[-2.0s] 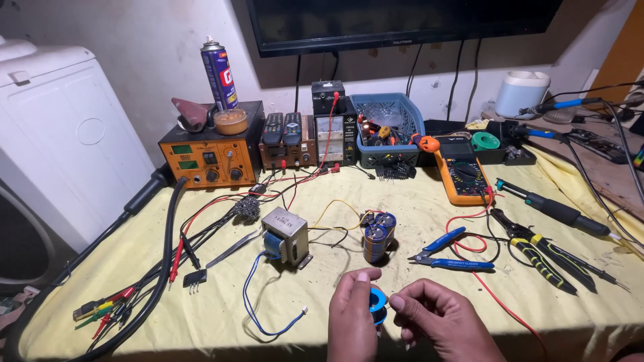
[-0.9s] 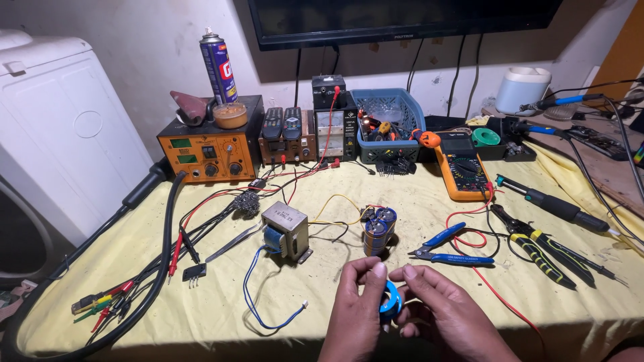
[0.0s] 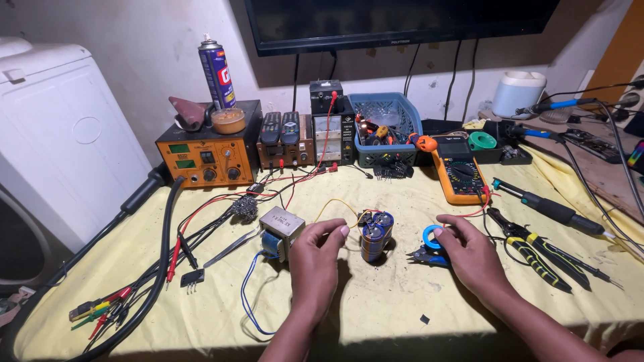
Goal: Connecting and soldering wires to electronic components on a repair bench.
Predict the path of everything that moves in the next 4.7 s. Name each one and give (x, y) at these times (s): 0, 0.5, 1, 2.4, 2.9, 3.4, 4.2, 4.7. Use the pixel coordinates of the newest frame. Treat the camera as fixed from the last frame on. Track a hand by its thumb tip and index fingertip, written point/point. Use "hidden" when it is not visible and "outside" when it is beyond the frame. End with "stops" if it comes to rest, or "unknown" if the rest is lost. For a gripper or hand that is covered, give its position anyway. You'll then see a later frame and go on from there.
left hand: (344, 227)/(347, 222) (348, 198)/(338, 187) (368, 202)/(372, 197) (345, 231)/(350, 236) (343, 227)/(348, 233) (349, 226)/(352, 236) (367, 210)/(366, 205) (367, 218)/(370, 213)

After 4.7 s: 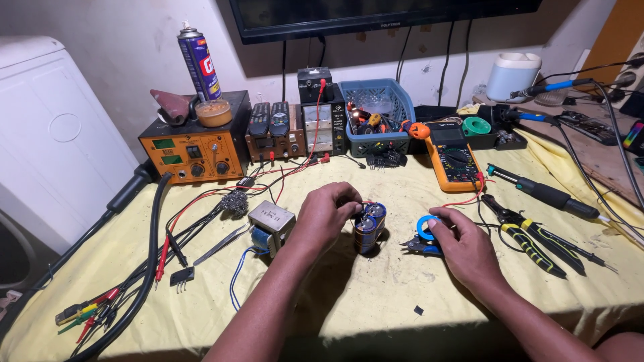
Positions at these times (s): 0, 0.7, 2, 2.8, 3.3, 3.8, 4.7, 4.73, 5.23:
left hand: (359, 208)/(362, 202) (354, 211)/(361, 207) (352, 212)/(359, 209) (352, 212)/(359, 208) (351, 212)/(359, 211) (339, 215)/(360, 211) (348, 213)/(360, 210) stops

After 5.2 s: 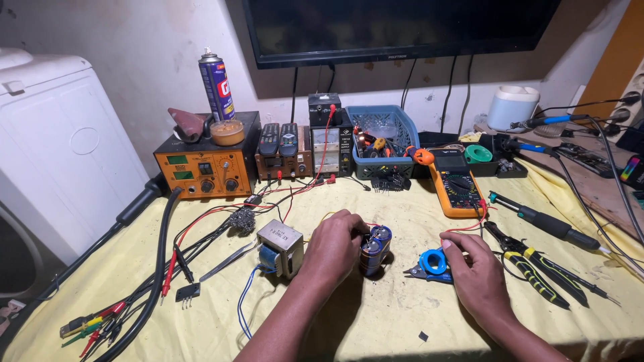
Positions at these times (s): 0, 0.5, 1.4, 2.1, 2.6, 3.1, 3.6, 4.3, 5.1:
blue-handled soldering iron: (555, 120) (555, 120) (555, 120) (566, 140) (582, 172) (483, 264) (454, 271) (451, 274) (448, 272)
right hand: (447, 243)/(438, 236) (451, 241)/(443, 237) (532, 128)/(551, 134) unknown

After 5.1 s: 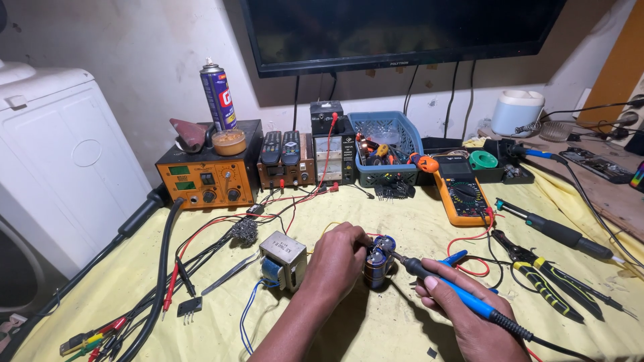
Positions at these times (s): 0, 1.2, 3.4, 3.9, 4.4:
blue-handled soldering iron: (460, 293) (460, 289) (583, 115) hidden hidden
left hand: (356, 248)/(368, 246) (356, 248)/(367, 247) (358, 310)/(354, 283) (358, 307)/(358, 282) (361, 303)/(364, 279)
right hand: (428, 279)/(421, 260) (429, 276)/(422, 258) (572, 107)/(566, 110) unknown

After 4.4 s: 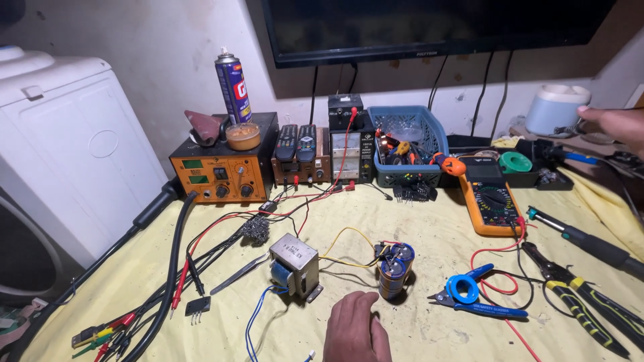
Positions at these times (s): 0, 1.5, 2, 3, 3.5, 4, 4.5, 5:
blue twin-capacitor assembly: (394, 269) (411, 257) (412, 258) (412, 278) (404, 311) (399, 324) stops
metal transformer with wire leads: (294, 266) (324, 261) (326, 260) (322, 265) stops
left hand: (373, 323)/(377, 297) (331, 286)/(320, 240) (323, 289)/(310, 220) (347, 283)/(346, 261) (397, 340)/(385, 298) (403, 346)/(383, 307) (405, 348)/(376, 294) (403, 345)/(378, 297)
right hand: (580, 102)/(581, 121) (402, 282)/(406, 229) (411, 294)/(413, 222) (400, 298)/(425, 260) (385, 323)/(424, 303) (419, 300)/(412, 298) (368, 278)/(374, 275) (364, 289)/(374, 293)

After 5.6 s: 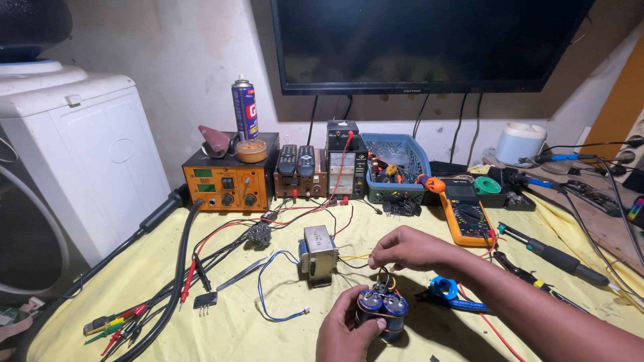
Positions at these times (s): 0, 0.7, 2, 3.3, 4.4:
blue twin-capacitor assembly: (382, 311) (381, 312) (379, 311) (377, 283) (385, 287)
left hand: (381, 325)/(372, 289) (382, 325)/(369, 290) (380, 321)/(366, 286) (378, 294)/(369, 263) (382, 296)/(364, 269)
right hand: (369, 261)/(371, 268) (387, 276)/(386, 280) (386, 276)/(385, 279) (384, 252)/(382, 255) (392, 307)/(388, 263)

